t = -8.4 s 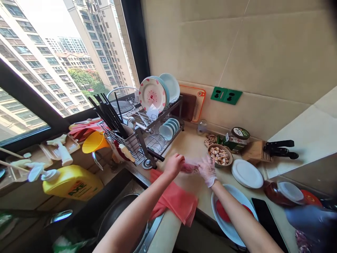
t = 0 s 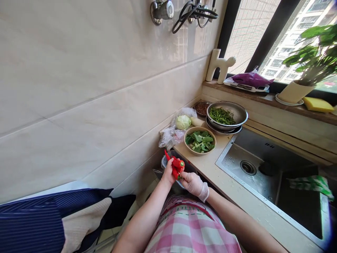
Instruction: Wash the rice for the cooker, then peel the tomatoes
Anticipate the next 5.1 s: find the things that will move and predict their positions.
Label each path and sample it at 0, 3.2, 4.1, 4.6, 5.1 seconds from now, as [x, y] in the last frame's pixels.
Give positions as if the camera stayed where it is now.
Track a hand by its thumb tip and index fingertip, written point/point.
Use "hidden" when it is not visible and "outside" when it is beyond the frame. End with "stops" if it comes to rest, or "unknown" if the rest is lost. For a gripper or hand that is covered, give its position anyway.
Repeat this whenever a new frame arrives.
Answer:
bunch of red chili peppers: [176, 167] outside [309, 167] [317, 165] [318, 167]
left hand: [175, 159]/[178, 160] outside [311, 159]/[313, 160] [321, 157]/[321, 157] [330, 163]/[323, 163]
right hand: [181, 182]/[179, 185] outside outside [331, 160]/[314, 159] [314, 172]/[309, 166]

